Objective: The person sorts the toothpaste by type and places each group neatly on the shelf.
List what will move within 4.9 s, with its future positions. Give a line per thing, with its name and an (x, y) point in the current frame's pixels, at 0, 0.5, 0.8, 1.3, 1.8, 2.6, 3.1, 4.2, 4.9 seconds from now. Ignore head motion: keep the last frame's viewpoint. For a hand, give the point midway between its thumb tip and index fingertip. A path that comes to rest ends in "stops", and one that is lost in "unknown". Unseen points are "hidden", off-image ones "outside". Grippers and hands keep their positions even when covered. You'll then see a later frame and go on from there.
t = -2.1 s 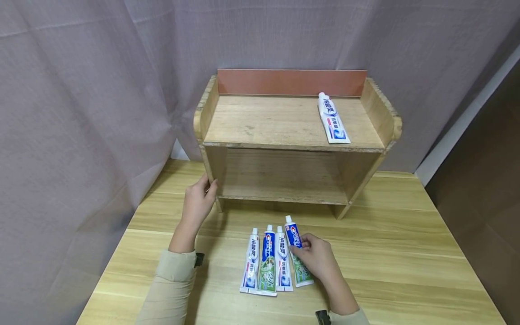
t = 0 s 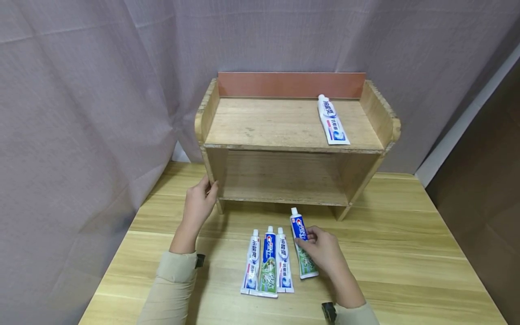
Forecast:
blue and green Crest toothpaste tube: (302, 244) (302, 241) (303, 241) (303, 240) (302, 238) (303, 234) (303, 232) (304, 226) (307, 218)
right hand: (308, 235) (308, 233) (310, 233) (309, 232) (309, 231) (311, 227) (311, 224) (311, 218) (314, 211)

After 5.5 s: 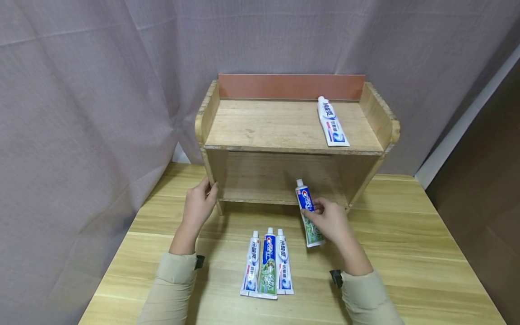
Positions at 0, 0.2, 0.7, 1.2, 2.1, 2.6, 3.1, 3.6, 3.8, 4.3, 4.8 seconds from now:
blue and green Crest toothpaste tube: (308, 214) (308, 213) (309, 210) (310, 207) (310, 199) (311, 196) (311, 192) (312, 189) (312, 188) (313, 184) (315, 183)
right hand: (316, 207) (316, 206) (316, 203) (317, 200) (318, 193) (319, 190) (320, 187) (321, 183) (321, 182) (322, 179) (323, 176)

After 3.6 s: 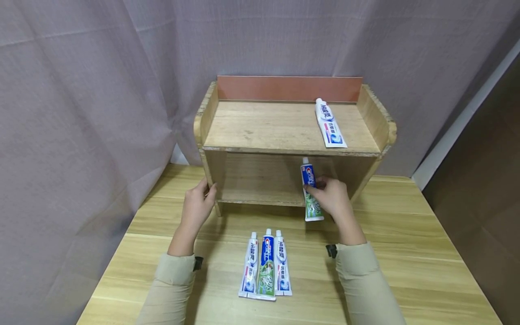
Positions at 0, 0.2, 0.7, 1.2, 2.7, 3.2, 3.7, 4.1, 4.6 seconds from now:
blue and green Crest toothpaste tube: (310, 190) (310, 189) (311, 185) (313, 184) (311, 180) stops
right hand: (319, 184) (319, 183) (320, 180) (321, 178) (320, 173) (320, 174) (322, 176) (324, 179) (324, 180)

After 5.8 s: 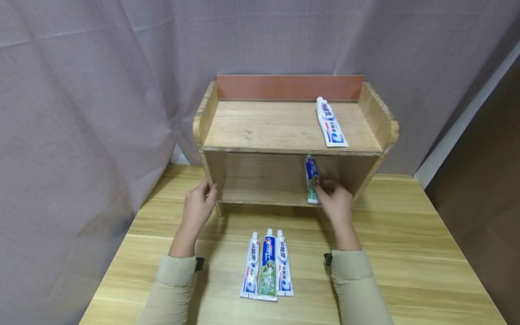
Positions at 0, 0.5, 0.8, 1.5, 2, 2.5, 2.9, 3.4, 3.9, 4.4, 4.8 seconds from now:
right hand: (326, 183) (327, 185) (326, 185) (328, 188) (329, 189) (329, 190) (330, 191) (331, 195) (321, 216) (300, 239) (294, 250)

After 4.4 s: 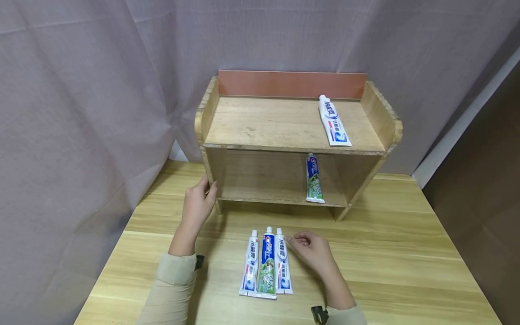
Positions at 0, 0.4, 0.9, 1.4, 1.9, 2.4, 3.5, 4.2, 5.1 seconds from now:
white toothpaste tube with blue lettering: (282, 262) (282, 262) (282, 262) (282, 262) (282, 262) (282, 262) (286, 258) (287, 257) (287, 250)
right hand: (299, 237) (293, 248) (291, 254) (290, 256) (290, 257) (290, 257) (295, 253) (294, 250) (295, 245)

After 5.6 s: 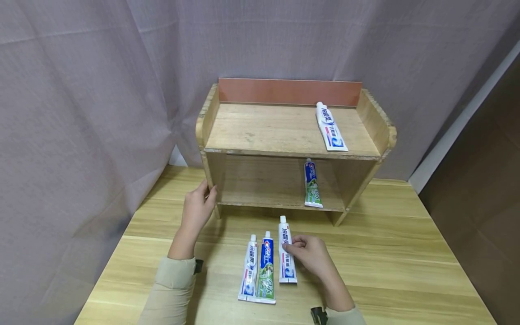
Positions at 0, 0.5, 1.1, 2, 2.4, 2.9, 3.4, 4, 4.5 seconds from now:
white toothpaste tube with blue lettering: (286, 250) (285, 249) (285, 242) (284, 236) (284, 234) (283, 231) (282, 229) (281, 227) (281, 225)
right hand: (294, 245) (294, 242) (294, 237) (293, 231) (292, 230) (291, 227) (291, 225) stops

